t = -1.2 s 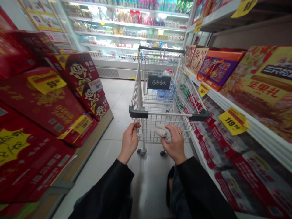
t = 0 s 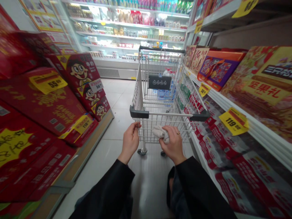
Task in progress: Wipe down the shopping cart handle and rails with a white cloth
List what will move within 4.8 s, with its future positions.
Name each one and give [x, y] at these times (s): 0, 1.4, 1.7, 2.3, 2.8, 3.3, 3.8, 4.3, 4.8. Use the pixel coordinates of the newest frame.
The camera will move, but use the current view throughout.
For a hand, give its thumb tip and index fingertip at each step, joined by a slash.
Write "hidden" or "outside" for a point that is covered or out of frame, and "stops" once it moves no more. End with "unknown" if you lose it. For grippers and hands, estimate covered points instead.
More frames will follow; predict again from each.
white cloth: [161, 133] [156, 136] [158, 134] [155, 135] [155, 133] [154, 134] [149, 136] [147, 134] [145, 132]
right hand: [163, 138]/[161, 130] [160, 139]/[157, 132] [160, 138]/[159, 130] [157, 139]/[155, 130] [157, 138]/[155, 130] [156, 138]/[154, 130] [154, 139]/[151, 132] [152, 138]/[150, 130] [148, 137]/[145, 128]

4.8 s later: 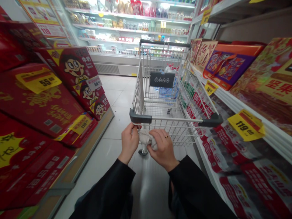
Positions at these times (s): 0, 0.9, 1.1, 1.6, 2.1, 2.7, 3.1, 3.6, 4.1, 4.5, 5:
white cloth: [147, 139] [148, 138] [145, 142] [146, 143] [149, 140] [151, 141] [153, 140] [152, 142] [148, 144] [151, 143] [153, 142]
left hand: [136, 126]/[140, 128] [139, 128]/[142, 129] [139, 128]/[142, 129] [139, 129]/[142, 131] [139, 130]/[142, 130] stops
right hand: [151, 144]/[148, 134] [151, 143]/[149, 134] [150, 145]/[146, 137] [150, 146]/[147, 138] [153, 145]/[151, 137] [154, 146]/[152, 138] [156, 145]/[154, 137] [155, 147]/[152, 139] [154, 148]/[150, 140] [156, 146]/[152, 139] [157, 146]/[153, 138]

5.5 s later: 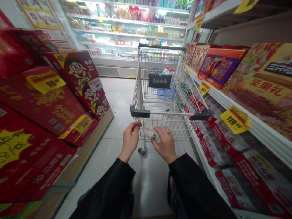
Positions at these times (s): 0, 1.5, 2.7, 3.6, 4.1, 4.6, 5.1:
right hand: [155, 138]/[152, 131] [156, 137]/[153, 129] [155, 138]/[153, 130] [156, 138]/[153, 130] [157, 137]/[154, 129] [158, 135]/[157, 127] [158, 135]/[158, 127]

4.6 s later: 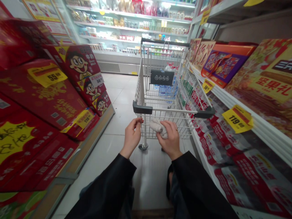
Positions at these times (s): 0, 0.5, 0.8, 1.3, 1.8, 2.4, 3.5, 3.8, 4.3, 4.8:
white cloth: [158, 127] [158, 127] [156, 129] [159, 128] [160, 128] [157, 129] [158, 129] [164, 126] stops
right hand: [159, 132]/[159, 124] [160, 132]/[159, 123] [159, 133]/[157, 125] [161, 132]/[160, 124] [161, 132]/[160, 124] [161, 133]/[159, 125] [161, 133]/[159, 125] [163, 130]/[164, 122] stops

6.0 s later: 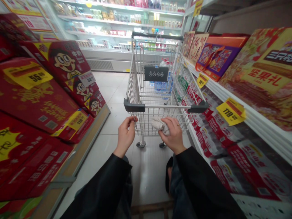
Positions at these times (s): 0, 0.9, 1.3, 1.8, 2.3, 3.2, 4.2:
white cloth: [161, 125] [160, 126] [161, 125] [160, 126] [160, 126] [164, 124] [166, 123]
right hand: [162, 129]/[160, 121] [161, 130]/[159, 121] [162, 129]/[161, 121] [163, 129]/[161, 121] [163, 130]/[162, 121] [165, 128]/[166, 119] [168, 127]/[168, 119]

